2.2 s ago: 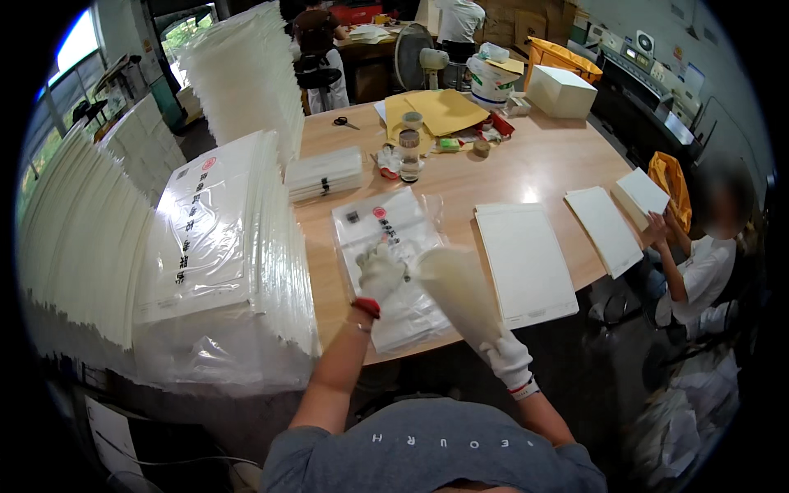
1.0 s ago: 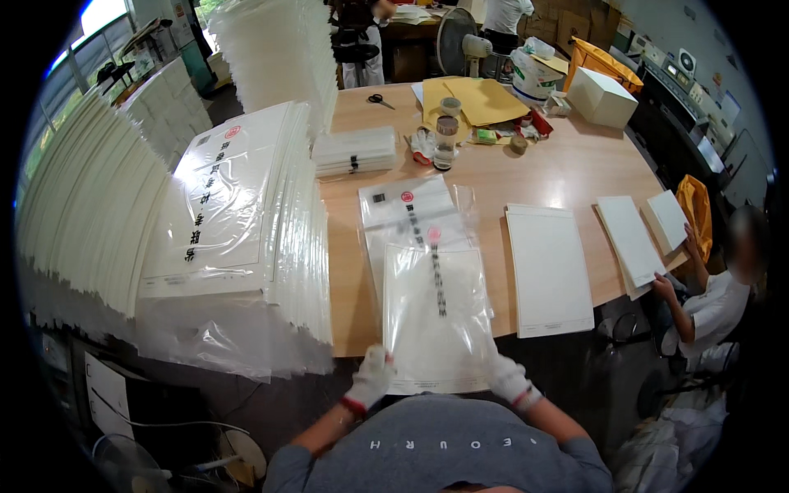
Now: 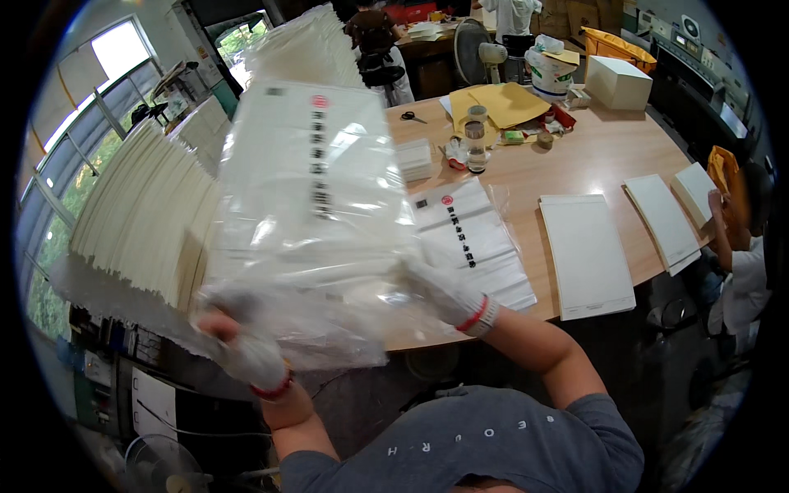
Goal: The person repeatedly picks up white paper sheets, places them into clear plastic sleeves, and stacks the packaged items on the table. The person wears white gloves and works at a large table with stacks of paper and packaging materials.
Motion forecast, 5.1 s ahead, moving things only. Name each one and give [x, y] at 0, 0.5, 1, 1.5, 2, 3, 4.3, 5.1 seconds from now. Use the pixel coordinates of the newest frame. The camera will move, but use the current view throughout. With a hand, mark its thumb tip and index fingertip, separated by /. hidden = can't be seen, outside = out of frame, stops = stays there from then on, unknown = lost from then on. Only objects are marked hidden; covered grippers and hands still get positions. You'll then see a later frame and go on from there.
clear printed plastic sleeve: [314, 210] [282, 207] stops
white paper sheets: [314, 191] [282, 203] stops
clear printed plastic sleeve: [469, 250] [469, 250] [469, 246] [466, 242] [473, 243] [472, 251] [469, 255] [477, 306]
white paper sheets: [587, 254] [587, 254] [587, 254] [587, 254] [587, 254] [562, 298] [479, 302] [477, 304]
left hand: [220, 326]/[233, 324] [391, 354]/[385, 347] [480, 288]/[476, 292] [460, 239]/[458, 235] [478, 257]/[470, 227] [532, 353]/[539, 329] [441, 294]/[436, 284] [437, 376]/[438, 376]
right hand: [405, 271]/[391, 272] [441, 346]/[435, 340] [506, 334]/[498, 335] [486, 270]/[489, 260] [540, 311]/[542, 290] [554, 329]/[547, 322] [522, 291]/[524, 274] [541, 377]/[541, 360]

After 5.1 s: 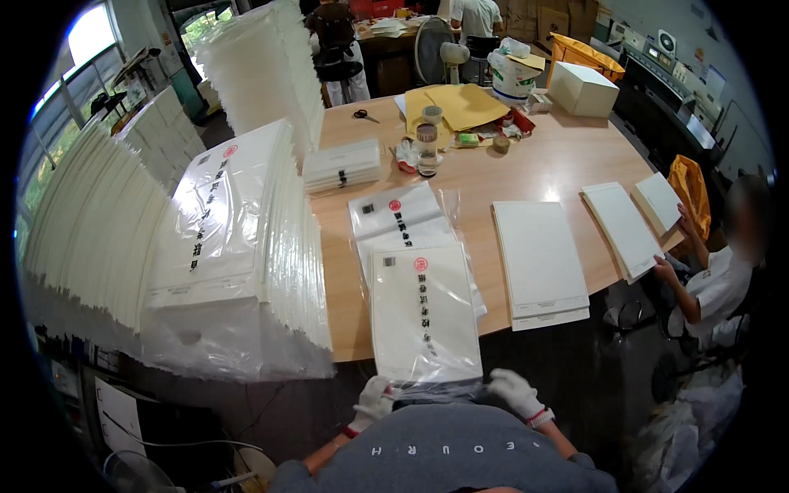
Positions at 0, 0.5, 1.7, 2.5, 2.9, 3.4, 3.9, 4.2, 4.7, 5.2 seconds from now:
clear printed plastic sleeve: [424, 318] [271, 230] [222, 210] stops
white paper sheets: [424, 314] [271, 211] [224, 203] stops
clear printed plastic sleeve: [401, 226] [401, 226] [414, 255] [412, 247] [430, 248] [436, 257] stops
white paper sheets: [540, 259] [540, 259] [540, 259] [540, 259] [543, 256] [547, 257] [502, 319] [467, 290] [475, 303] [488, 312]
left hand: [387, 389]/[388, 388] [215, 369]/[216, 365] [428, 309]/[422, 313] [426, 257]/[424, 246] [413, 290]/[403, 269] [495, 344]/[498, 339] [455, 347]/[455, 332] [403, 344]/[401, 323] [412, 355]/[412, 334] [427, 363]/[424, 343]
right hand: [494, 386]/[494, 368] [379, 279]/[363, 274] [458, 343]/[454, 340] [417, 291]/[413, 283] [512, 316]/[528, 293] [538, 287]/[542, 289] [551, 325]/[552, 324] [545, 298]/[557, 288] [573, 304]/[585, 302] [581, 295]/[586, 297]

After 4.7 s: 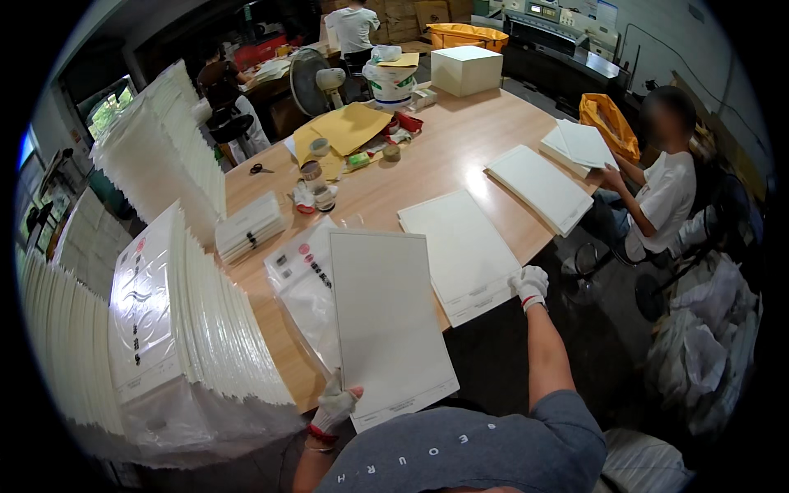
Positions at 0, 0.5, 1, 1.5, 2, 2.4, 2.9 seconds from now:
white paper sheets: [388, 324] [405, 328] [444, 327] [445, 322] [437, 329] [438, 329] [437, 309]
white paper sheets: [465, 254] [464, 250] [523, 224] [449, 327] [435, 330] [435, 330] [432, 311]
left hand: [359, 388]/[352, 368] [376, 390]/[369, 372] [425, 371]/[420, 348] [421, 360]/[421, 358] [427, 367]/[420, 357] [452, 376]/[432, 352] [381, 329]/[380, 317]
right hand: [511, 281]/[524, 272] [516, 269]/[523, 268] [591, 243]/[590, 243] [521, 350]/[522, 348] [521, 354]/[534, 344] [470, 332]/[456, 326] [461, 341]/[456, 335]

